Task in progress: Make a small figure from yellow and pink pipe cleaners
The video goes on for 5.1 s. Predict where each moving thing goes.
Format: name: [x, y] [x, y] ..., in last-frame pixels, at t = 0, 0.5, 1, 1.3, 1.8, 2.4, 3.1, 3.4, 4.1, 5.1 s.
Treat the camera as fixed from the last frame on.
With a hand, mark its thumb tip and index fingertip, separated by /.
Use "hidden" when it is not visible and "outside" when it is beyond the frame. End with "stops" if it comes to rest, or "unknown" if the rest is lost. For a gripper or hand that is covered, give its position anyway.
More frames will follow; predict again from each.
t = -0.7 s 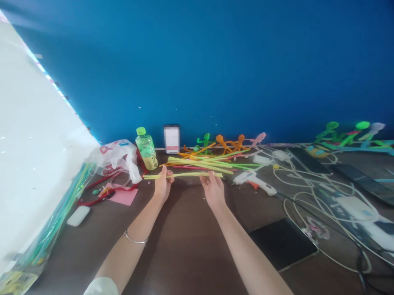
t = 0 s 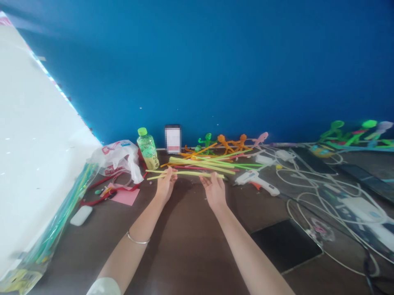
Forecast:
left hand: [172, 168]/[174, 171] [178, 172]/[178, 170] [181, 174]/[181, 173] [181, 174]/[180, 173] [185, 177]/[185, 175] [184, 175]/[187, 172] [186, 175]/[188, 181] [185, 175]/[188, 179] [185, 175]/[184, 177] [187, 177]/[188, 178]
right hand: [214, 171]/[212, 176] [212, 172]/[210, 176] [195, 179]/[196, 177] [193, 180]/[192, 178] [191, 183]/[188, 182] [188, 183]/[188, 181] [197, 177]/[196, 178] [197, 177]/[196, 176] [197, 178]/[196, 175] [195, 178]/[195, 179]

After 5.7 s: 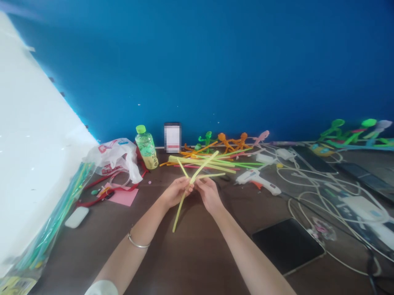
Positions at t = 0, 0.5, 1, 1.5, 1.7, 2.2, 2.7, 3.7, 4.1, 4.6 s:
pair of yellow pipe cleaners: [191, 181] [187, 177] [192, 177] [192, 180] [191, 179] [191, 178] [190, 178] [187, 167] [182, 165] [177, 158]
left hand: [190, 180]/[192, 182] [187, 175]/[191, 179] [190, 179]/[190, 182] [192, 181]/[195, 180] [191, 179]/[195, 180] [188, 179]/[191, 179] [187, 180]/[191, 180] [191, 172]/[191, 173] [183, 168]/[183, 172] [179, 158]/[181, 161]
right hand: [196, 178]/[196, 180] [196, 181]/[195, 178] [195, 182]/[189, 176] [194, 186]/[189, 177] [191, 186]/[187, 178] [193, 185]/[188, 178] [192, 187]/[186, 177] [196, 170]/[194, 157] [192, 167]/[189, 166] [187, 172]/[185, 167]

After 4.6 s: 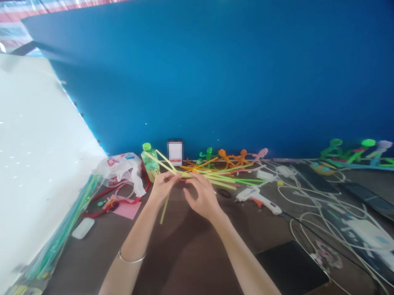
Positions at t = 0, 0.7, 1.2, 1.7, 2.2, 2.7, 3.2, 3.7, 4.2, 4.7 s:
pair of yellow pipe cleaners: [178, 175] [182, 174] [171, 173] [167, 176] [164, 177] [162, 175] [162, 174] [165, 175] [168, 176] [179, 188]
left hand: [180, 175]/[181, 177] [183, 176]/[185, 178] [168, 171]/[171, 172] [155, 166]/[153, 166] [141, 163]/[139, 163] [137, 163]/[134, 163] [128, 161]/[128, 159] [131, 163]/[131, 160] [136, 163]/[129, 157] [150, 168]/[149, 166]
right hand: [187, 189]/[185, 184] [179, 197]/[175, 194] [188, 190]/[185, 192] [185, 191]/[181, 186] [185, 193]/[182, 192] [190, 189]/[184, 187] [196, 183]/[191, 178] [196, 180]/[199, 184] [198, 181]/[201, 185] [210, 191]/[211, 194]

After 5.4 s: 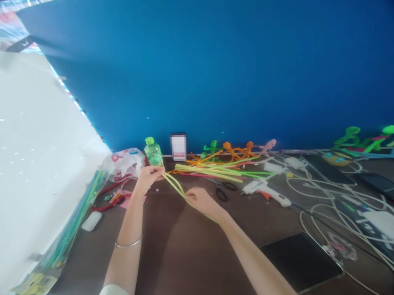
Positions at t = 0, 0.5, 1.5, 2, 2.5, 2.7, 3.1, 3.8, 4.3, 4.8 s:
pair of yellow pipe cleaners: [187, 198] [191, 189] [202, 199] [206, 192] [211, 192] [211, 193] [210, 202] [199, 208] [189, 211] [198, 199]
left hand: [165, 170]/[163, 170] [164, 174]/[164, 173] [173, 185]/[173, 188] [174, 187]/[176, 190] [178, 196]/[182, 198] [177, 196]/[181, 197] [176, 192]/[179, 194] [172, 187]/[175, 188] [171, 186]/[173, 185] [172, 187]/[175, 189]
right hand: [187, 197]/[185, 200] [193, 190]/[189, 185] [203, 200]/[200, 200] [210, 192]/[205, 192] [214, 190]/[213, 191] [215, 192]/[212, 190] [218, 192]/[215, 191] [198, 213]/[197, 198] [189, 223]/[189, 204] [197, 209]/[195, 195]

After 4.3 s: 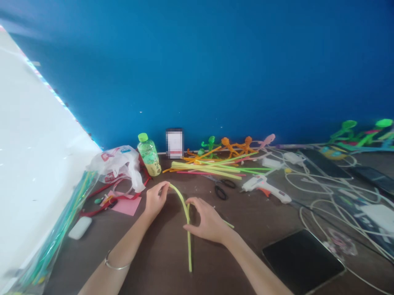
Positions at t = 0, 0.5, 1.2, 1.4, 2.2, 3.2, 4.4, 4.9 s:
pair of yellow pipe cleaners: [187, 213] [197, 199] [202, 205] [200, 206] [202, 201] [200, 199] [201, 195] [197, 197]
left hand: [167, 186]/[169, 185] [169, 187]/[172, 189] [167, 187]/[169, 186] [166, 186]/[169, 186] [165, 184]/[168, 185] [161, 180]/[162, 177] [167, 182]/[167, 177] [176, 188]/[180, 182]
right hand: [188, 226]/[187, 205] [196, 210]/[193, 195] [202, 210]/[198, 198] [202, 212]/[197, 200] [205, 206]/[202, 201] [203, 199]/[203, 205] [203, 197]/[198, 194] [200, 198]/[192, 193]

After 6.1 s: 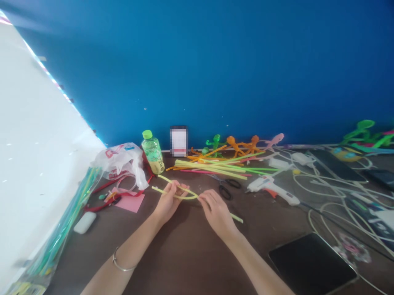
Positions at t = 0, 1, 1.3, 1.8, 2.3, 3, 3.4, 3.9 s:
pair of yellow pipe cleaners: [198, 197] [194, 197] [195, 197] [193, 202] [193, 203] [193, 205] [192, 204] [189, 205]
left hand: [176, 183]/[177, 186] [174, 183]/[174, 186] [175, 183]/[175, 187] [168, 179]/[171, 187] [162, 177]/[166, 191] [157, 177]/[160, 193] stops
right hand: [201, 198]/[199, 201] [197, 199]/[198, 201] [196, 200]/[194, 197] [195, 202]/[193, 205] [196, 204]/[191, 201] [195, 206]/[191, 201] [194, 207]/[192, 202] [193, 208]/[189, 203]

